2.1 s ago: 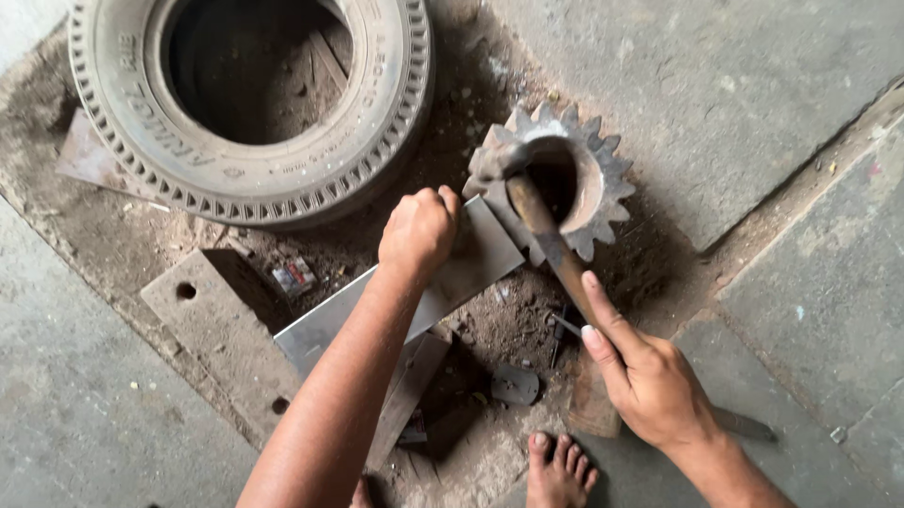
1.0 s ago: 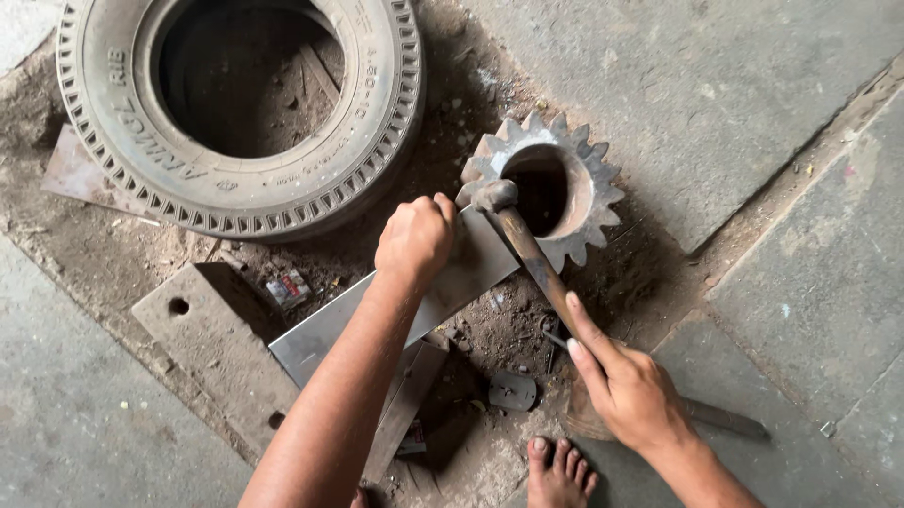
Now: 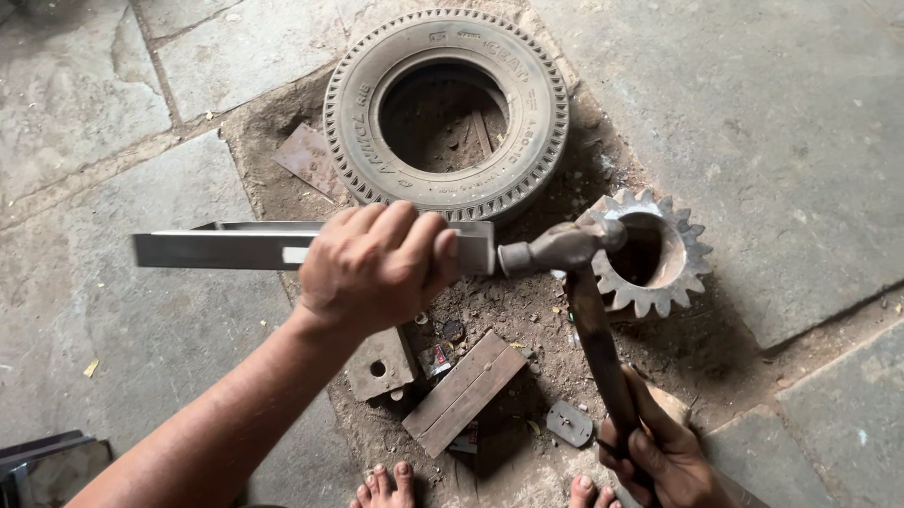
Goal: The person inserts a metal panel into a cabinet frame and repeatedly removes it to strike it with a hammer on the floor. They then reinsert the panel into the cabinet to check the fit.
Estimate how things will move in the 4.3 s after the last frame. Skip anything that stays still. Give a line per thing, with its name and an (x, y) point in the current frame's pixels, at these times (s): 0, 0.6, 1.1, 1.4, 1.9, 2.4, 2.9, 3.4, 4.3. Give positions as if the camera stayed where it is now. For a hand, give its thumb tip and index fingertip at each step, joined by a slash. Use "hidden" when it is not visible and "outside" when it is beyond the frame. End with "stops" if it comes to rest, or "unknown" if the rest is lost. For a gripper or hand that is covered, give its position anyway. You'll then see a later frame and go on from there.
rectangular sheet-metal panel: (316, 247) (288, 244) (410, 245) (433, 222) hidden hidden hidden hidden hidden
ball-peen hammer with wooden handle: (593, 332) (629, 382) hidden hidden hidden hidden hidden hidden hidden
small steel punch: (610, 450) (632, 449) hidden hidden hidden hidden hidden hidden hidden
left hand: (456, 229)/(427, 236) (419, 232)/(393, 242) (329, 135)/(364, 176) (317, 41)/(427, 85) unknown
right hand: (638, 451)/(626, 382) (649, 436)/(659, 382) (567, 330)/(575, 281) (532, 226)/(525, 177) unknown

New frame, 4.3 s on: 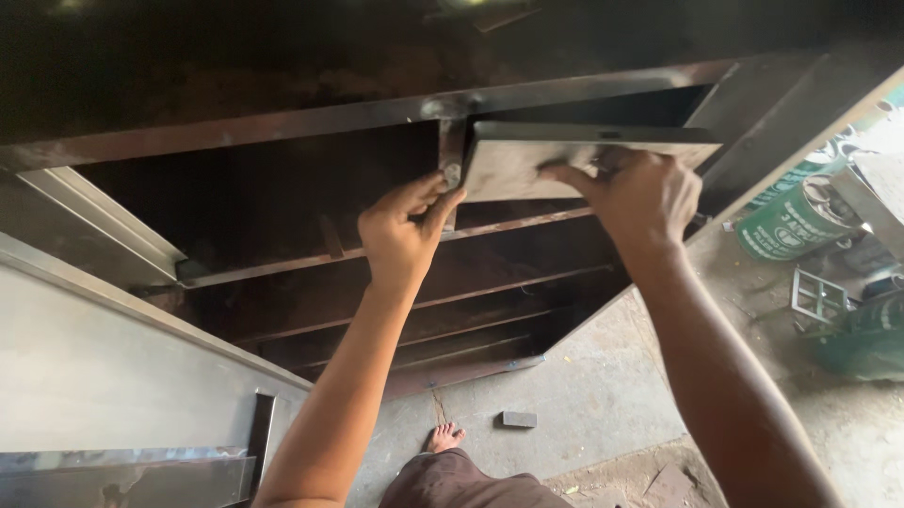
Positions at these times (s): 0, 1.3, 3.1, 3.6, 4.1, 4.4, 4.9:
rectangular sheet-metal panel: (582, 162) (582, 140) (510, 142) (494, 153) (499, 128) (520, 111) (516, 112)
left hand: (464, 190)/(440, 169) (463, 154)/(458, 156) (454, 147)/(444, 145) (449, 146)/(437, 153) (442, 146)/(409, 143) (427, 142)/(403, 151) (418, 148)/(394, 152)
right hand: (546, 175)/(606, 167) (544, 147)/(592, 134) unknown

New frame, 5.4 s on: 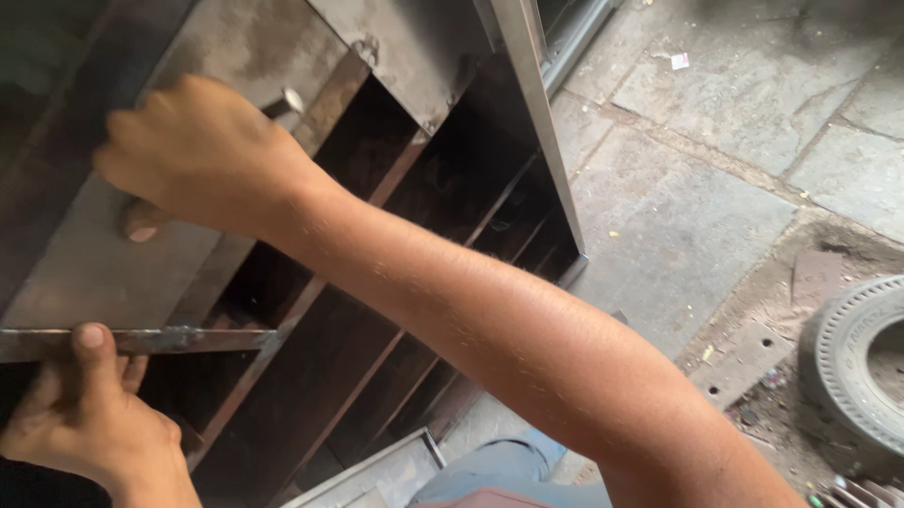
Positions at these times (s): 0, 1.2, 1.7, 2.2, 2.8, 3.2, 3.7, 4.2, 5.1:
rectangular sheet-metal panel: (191, 169) (176, 179) (528, 313) outside (828, 491) (808, 472) (780, 455) (780, 451) (787, 455)
small steel punch: (275, 109) (269, 151) (606, 398) outside hidden hidden hidden hidden hidden
left hand: (106, 324)/(118, 345) (91, 325)/(86, 333) (565, 387)/(470, 273) outside outside/(842, 493) outside/(827, 473) (859, 476)/(795, 448) (861, 470)/(799, 445) (870, 485)/(856, 466)
right hand: (142, 238)/(175, 165) (140, 254)/(174, 200) (483, 391)/(497, 393) outside outside (735, 495)/outside (699, 483)/(694, 499) outside outside

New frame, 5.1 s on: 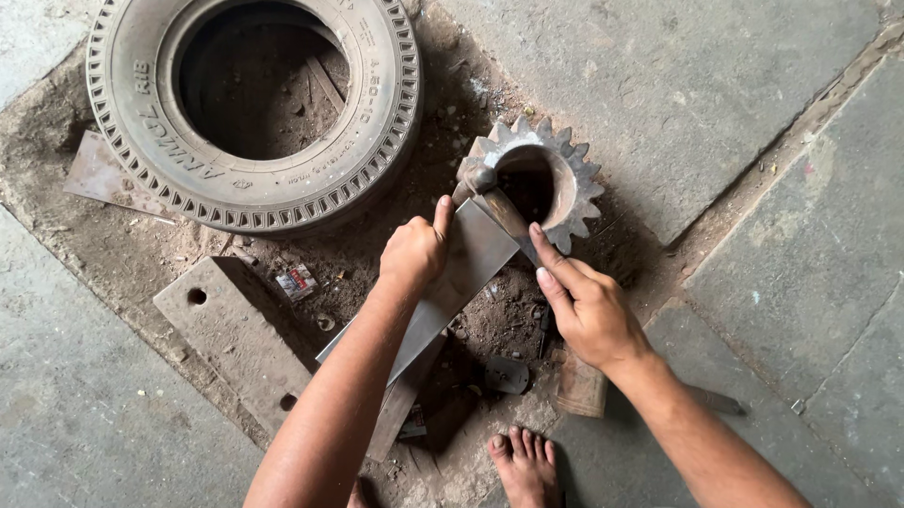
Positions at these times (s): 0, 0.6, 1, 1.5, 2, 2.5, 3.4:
rectangular sheet-metal panel: (421, 294) (417, 290) (410, 292) (364, 307) (388, 280) stops
ball-peen hammer with wooden handle: (520, 233) (549, 249) (521, 238) (570, 267) (557, 269) (556, 263) (522, 249)
left hand: (454, 204)/(441, 203) (452, 193)/(428, 237) (455, 203)/(436, 208) (424, 242)/(421, 236) (431, 195)/(397, 247) (429, 195)/(397, 238) (445, 204)/(434, 199)
right hand: (539, 274)/(533, 225) (564, 289)/(563, 242) (541, 276)/(535, 228) (579, 307)/(584, 260) (557, 310)/(559, 265) (551, 304)/(551, 259) (537, 291)/(528, 248)

